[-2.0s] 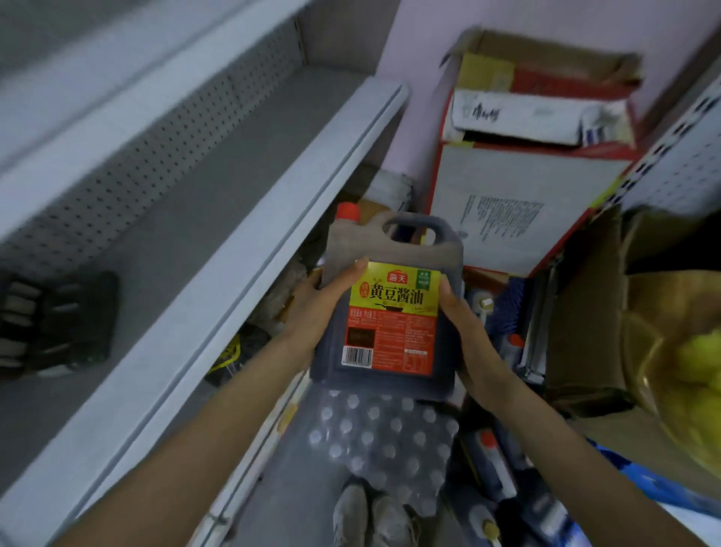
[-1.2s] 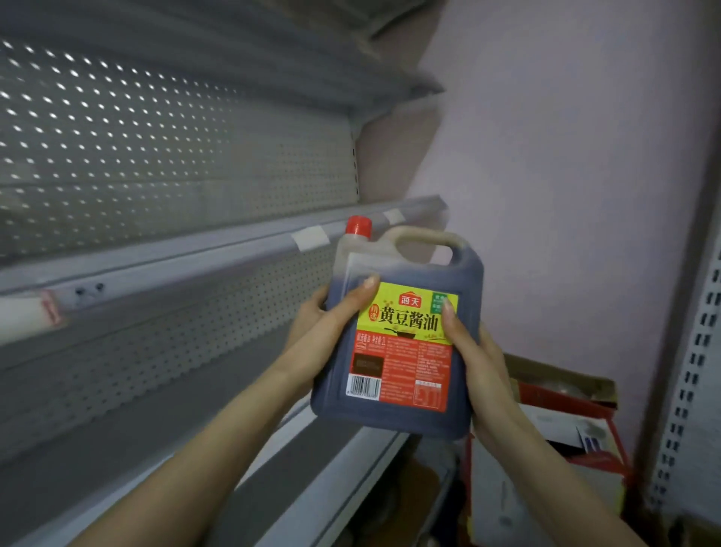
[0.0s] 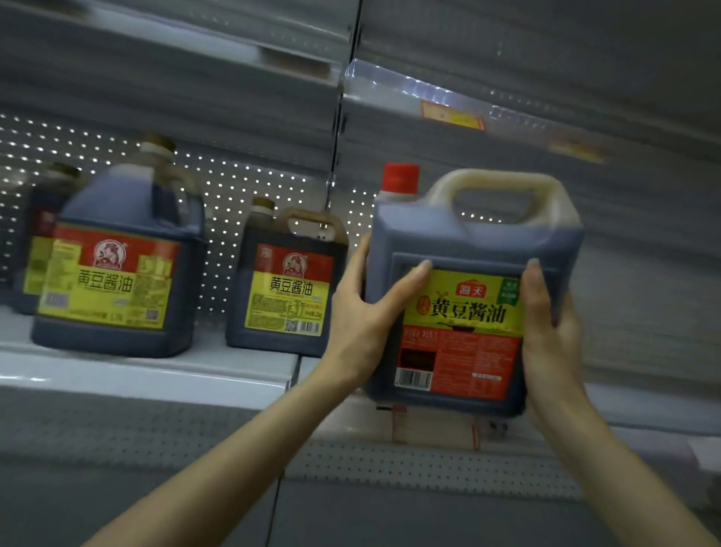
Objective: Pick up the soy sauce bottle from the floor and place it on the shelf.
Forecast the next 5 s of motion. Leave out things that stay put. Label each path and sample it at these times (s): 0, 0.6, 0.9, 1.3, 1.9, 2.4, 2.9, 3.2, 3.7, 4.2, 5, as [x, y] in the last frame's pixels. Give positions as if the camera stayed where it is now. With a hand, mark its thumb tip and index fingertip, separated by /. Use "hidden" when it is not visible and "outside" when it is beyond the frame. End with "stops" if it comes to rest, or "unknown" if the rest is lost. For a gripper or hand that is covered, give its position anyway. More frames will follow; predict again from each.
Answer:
red-capped rectangular soy sauce jug: [462, 299] [415, 312] stops
left hand: [426, 277]/[406, 240] [406, 285]/[372, 263] [403, 287]/[373, 267] [400, 293]/[370, 272] [536, 415]/[516, 342] [707, 532]/[655, 453] outside outside outside outside outside
right hand: [528, 274]/[510, 255] [454, 286]/[444, 288] [452, 290]/[441, 289] [444, 303]/[440, 301] [637, 461]/[626, 377] outside outside outside outside outside outside

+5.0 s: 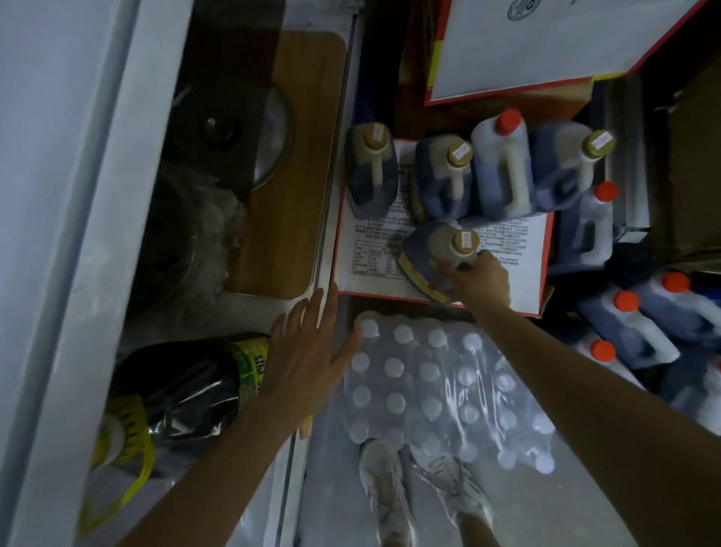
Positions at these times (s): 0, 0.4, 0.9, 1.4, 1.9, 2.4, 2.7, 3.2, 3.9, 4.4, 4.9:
gold-capped soy sauce bottle with handle: [437, 259] [433, 273] [425, 346] [421, 376] [421, 435] [418, 442] outside hidden hidden hidden hidden
left hand: [358, 322]/[327, 313] [353, 343]/[314, 301] [399, 380]/[360, 290] [419, 418]/[396, 333] [404, 477]/[389, 400] [395, 459]/[384, 410] outside unknown
right hand: [434, 259]/[464, 261] [418, 262]/[435, 266] [421, 348]/[446, 350] [421, 336]/[438, 338] [421, 290]/[413, 330] [474, 474]/[454, 406] outside/[619, 493] unknown

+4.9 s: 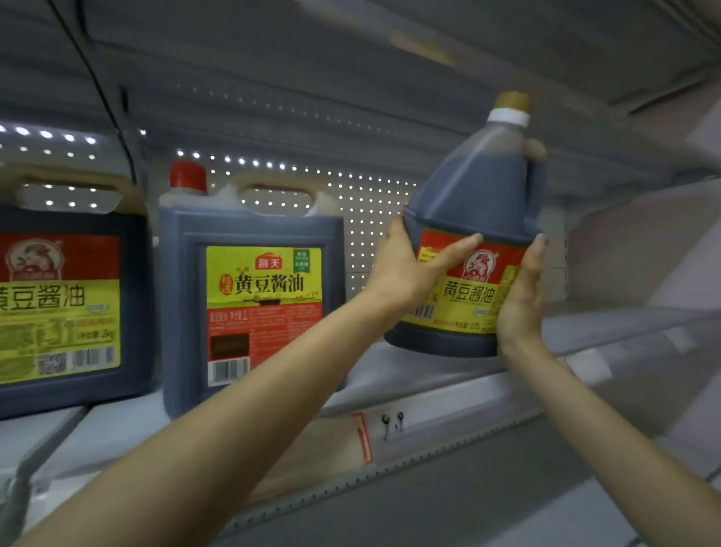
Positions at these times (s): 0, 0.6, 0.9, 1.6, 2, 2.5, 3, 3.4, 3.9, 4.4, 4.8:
gold-capped soy sauce bottle with handle: [471, 242] [434, 274] stops
left hand: [477, 239]/[431, 216] [441, 263]/[399, 262] [435, 259]/[401, 262] [560, 467]/[522, 390] outside outside outside outside outside outside outside
right hand: [532, 235]/[478, 242] [444, 294]/[446, 275] [444, 295]/[449, 278] outside/[699, 417] outside unknown

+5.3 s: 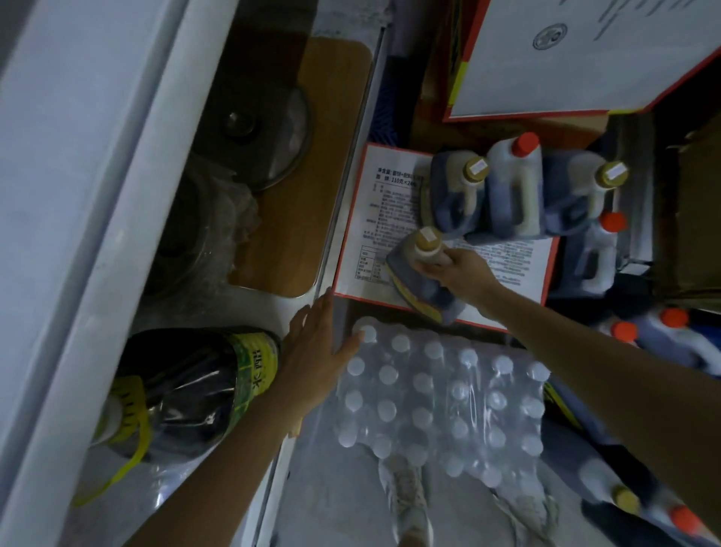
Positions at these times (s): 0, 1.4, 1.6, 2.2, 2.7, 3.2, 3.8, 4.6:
gold-capped soy sauce bottle with handle: [426, 276] [535, 328] [585, 342] hidden hidden hidden hidden hidden
left hand: [371, 324]/[339, 286] [609, 420]/[523, 326] [671, 390]/[550, 312] unknown
right hand: [412, 262]/[424, 266] [658, 288]/[593, 265] outside/[645, 315] unknown

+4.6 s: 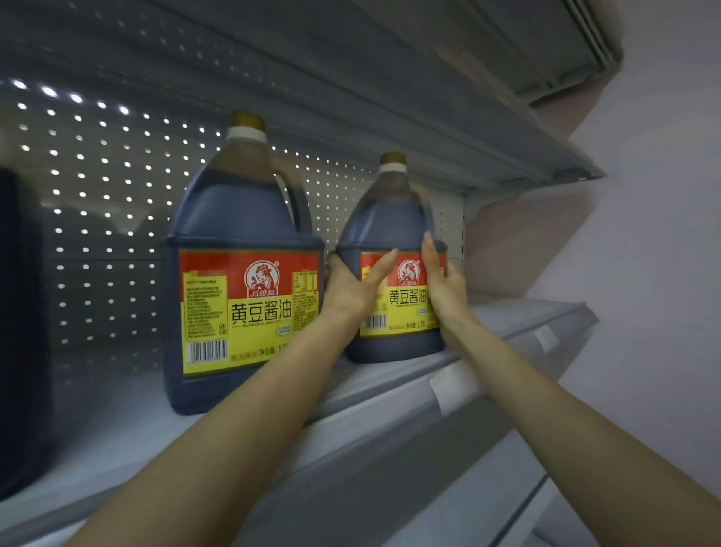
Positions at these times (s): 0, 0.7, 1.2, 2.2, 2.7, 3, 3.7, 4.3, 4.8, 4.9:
left hand: [397, 249]/[349, 252] [394, 225]/[344, 242] [564, 338]/[475, 258] outside outside outside outside outside outside outside
right hand: [419, 239]/[408, 260] [429, 271]/[444, 270] [638, 399]/[626, 323] outside outside outside outside outside outside outside

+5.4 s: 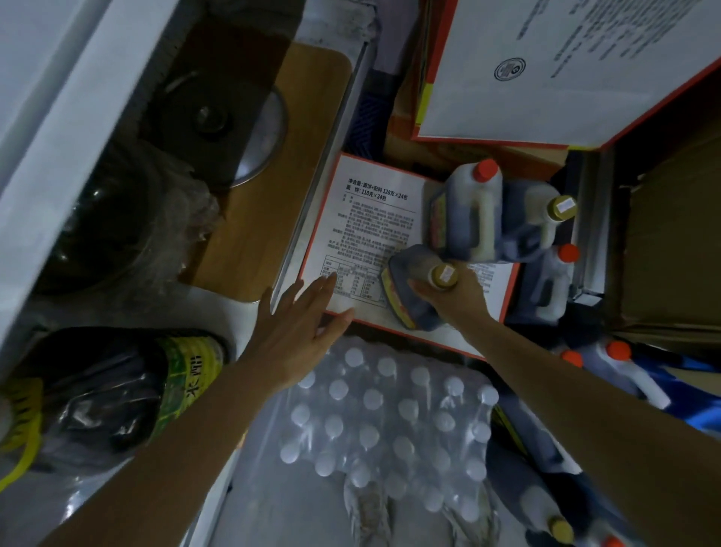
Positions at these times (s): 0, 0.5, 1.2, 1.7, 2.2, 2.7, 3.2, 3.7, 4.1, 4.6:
gold-capped soy sauce bottle with handle: [415, 288] [412, 290] [399, 349] [411, 405] [438, 445] hidden hidden hidden hidden hidden
left hand: [346, 327]/[337, 272] [366, 326]/[333, 273] [397, 406]/[341, 288] [433, 488]/[384, 394] [462, 527]/[377, 399] unknown
right hand: [409, 282]/[438, 267] [409, 291]/[416, 298] [399, 377]/[444, 374] [398, 365]/[405, 293] [547, 510]/[460, 319] unknown

